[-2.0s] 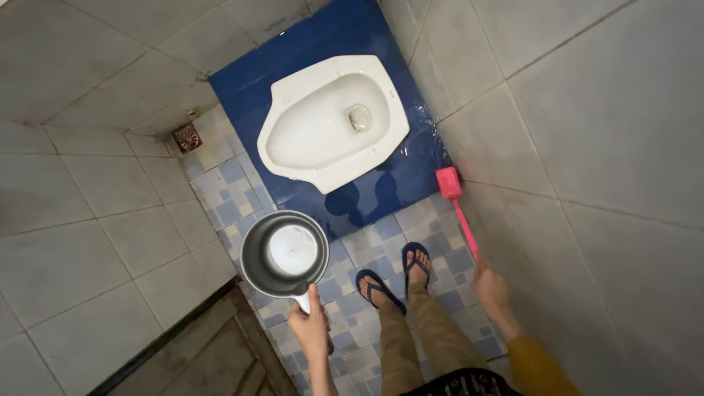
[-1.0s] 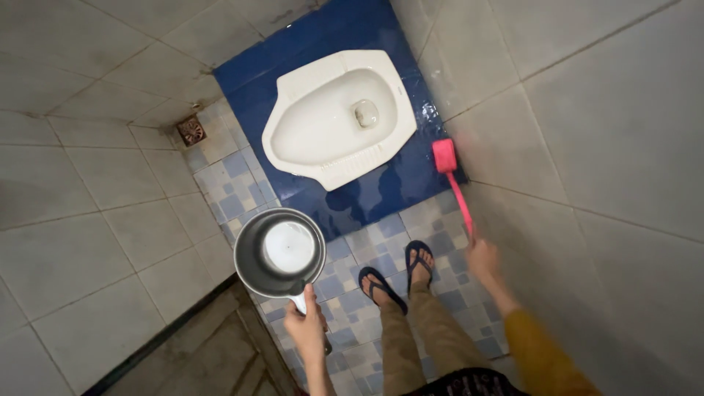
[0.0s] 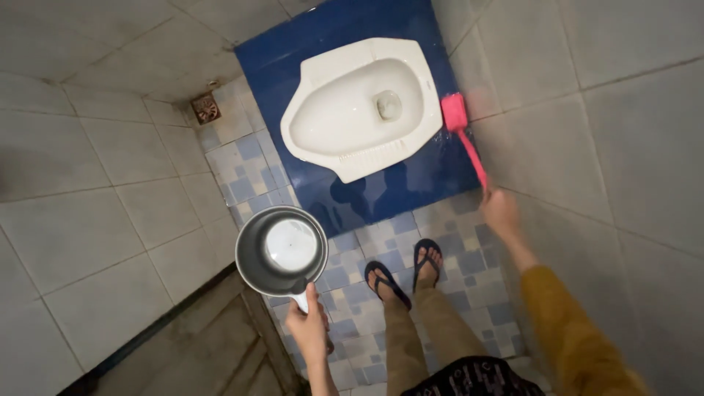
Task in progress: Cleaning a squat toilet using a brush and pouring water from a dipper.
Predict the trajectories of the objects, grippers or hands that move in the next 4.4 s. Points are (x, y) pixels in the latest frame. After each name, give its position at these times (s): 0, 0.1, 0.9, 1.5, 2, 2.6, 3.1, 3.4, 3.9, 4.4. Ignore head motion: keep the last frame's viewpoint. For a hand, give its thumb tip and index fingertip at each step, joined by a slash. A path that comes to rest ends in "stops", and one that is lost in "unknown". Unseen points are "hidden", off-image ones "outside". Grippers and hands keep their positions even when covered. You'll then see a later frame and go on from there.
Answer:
grey plastic water dipper: (283, 252) (281, 253) (280, 250) (274, 247) (270, 247) (274, 242) (278, 234) (275, 231) (271, 226) (251, 225)
pink long-handled toilet brush: (466, 142) (463, 123) (428, 168) (432, 150) (428, 160) (432, 153) (450, 149) (465, 135) (469, 114) (456, 173)
left hand: (309, 286)/(318, 299) (308, 287)/(315, 299) (306, 285)/(313, 298) (300, 282)/(306, 296) (296, 282)/(303, 296) (299, 277)/(307, 290) (304, 270)/(311, 282) (299, 265)/(306, 279) (295, 261)/(302, 275) (276, 262)/(281, 274)
right hand: (486, 195)/(490, 202) (484, 170)/(483, 162) (428, 220)/(423, 221) (423, 193)/(419, 188) (413, 198)/(413, 191) (419, 196)/(419, 184) (440, 200)/(443, 186) (465, 174)/(453, 184) (469, 157)/(465, 151) (489, 214)/(503, 245)

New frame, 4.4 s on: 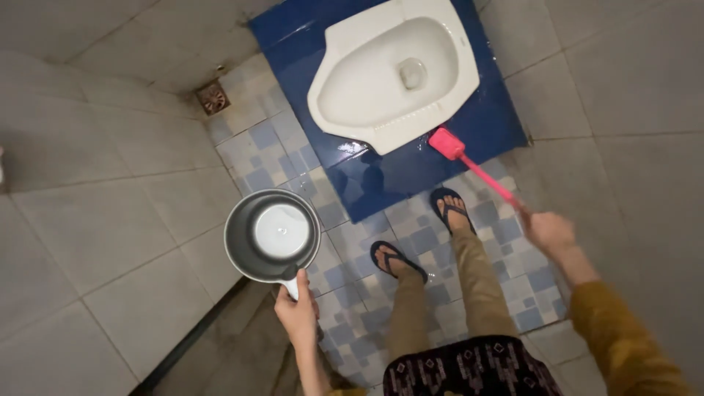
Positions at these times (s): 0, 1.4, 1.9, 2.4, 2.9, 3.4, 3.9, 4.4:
grey plastic water dipper: (273, 236) (264, 210) (259, 210) (256, 211) (249, 222) (235, 225) (148, 193) (147, 138)
pink long-handled toilet brush: (477, 169) (385, 161) (381, 206) (369, 180) (354, 109) (365, 92) (296, 93) (309, 64)
left hand: (301, 273)/(307, 287) (284, 256)/(288, 270) (281, 255)/(286, 270) (278, 255)/(282, 271) (276, 264)/(280, 281) (263, 266)/(272, 280) (176, 240)/(187, 258) (173, 192)/(187, 206)
right hand: (519, 207)/(537, 239) (410, 223)/(412, 197) (406, 263)/(406, 239) (387, 239)/(392, 226) (371, 164)/(373, 147) (380, 153)/(385, 140) (321, 158)/(324, 143) (334, 129)/(338, 121)

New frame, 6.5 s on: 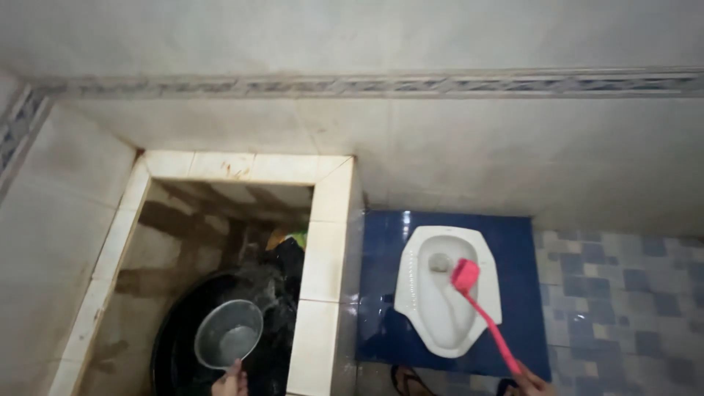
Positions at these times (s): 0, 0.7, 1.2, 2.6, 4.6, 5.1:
grey plastic water dipper: (229, 334) (414, 238) (446, 266) (422, 253) (258, 337) (305, 335)
pink long-handled toilet brush: (485, 316) (502, 272) (501, 285) (504, 277) hidden (509, 304)
left hand: (237, 355)/(242, 374) (406, 275)/(400, 293) (439, 287)/(433, 299) (418, 280)/(414, 283) (275, 361)/(276, 372) (333, 388)/outside
right hand: (513, 371)/(514, 364) (525, 308)/(517, 304) (515, 308)/(509, 310) (522, 303)/(514, 311) unknown

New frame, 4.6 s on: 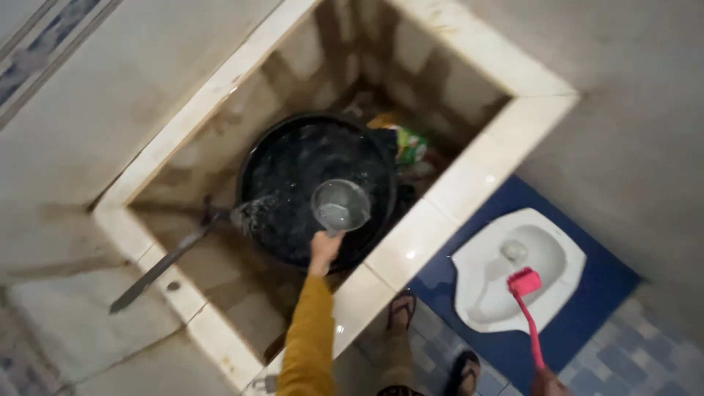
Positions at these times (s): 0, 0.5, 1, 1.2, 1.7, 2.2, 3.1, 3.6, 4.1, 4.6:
grey plastic water dipper: (340, 206) (413, 242) (488, 314) (472, 312) (465, 315) (472, 315) (515, 313) (523, 309) (522, 307) (507, 294)
pink long-handled toilet brush: hidden (565, 350) (514, 343) (503, 326) (510, 329) (520, 312) (550, 322) (529, 315) (523, 326) (504, 336)
left hand: (342, 233)/(335, 240) (407, 298)/(400, 320) (474, 346)/(464, 361) (464, 342)/(451, 353) (457, 345)/(443, 352) (462, 344)/(447, 352) (507, 339)/(484, 338) (514, 336)/(494, 336) (511, 338)/(493, 337) (497, 326)/(478, 331)

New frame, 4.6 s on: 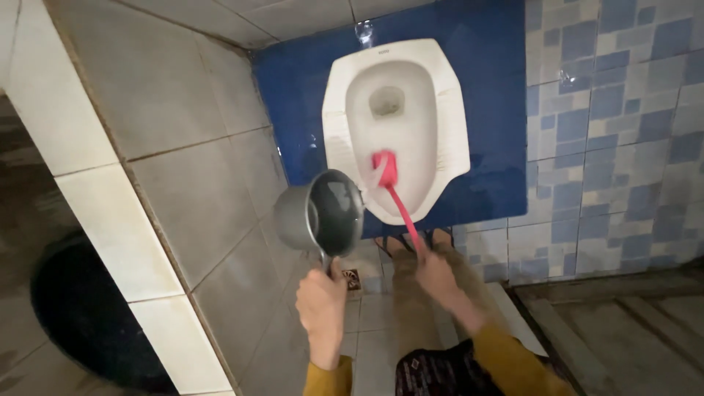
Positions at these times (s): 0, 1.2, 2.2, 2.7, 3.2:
grey plastic water dipper: (320, 215) (282, 181) (240, 190) (212, 237) (163, 295)
pink long-handled toilet brush: (400, 205) (402, 185) (401, 202) (409, 196) (413, 180)
left hand: (336, 264)/(326, 285) (310, 241)/(298, 251) (287, 252)/(277, 266) (271, 293)/(274, 299) (223, 364)/(210, 361)
right hand: (422, 260)/(420, 237) (430, 231)/(427, 216) (439, 247)/(430, 233) (432, 252)/(436, 240) (455, 226)/(452, 204)

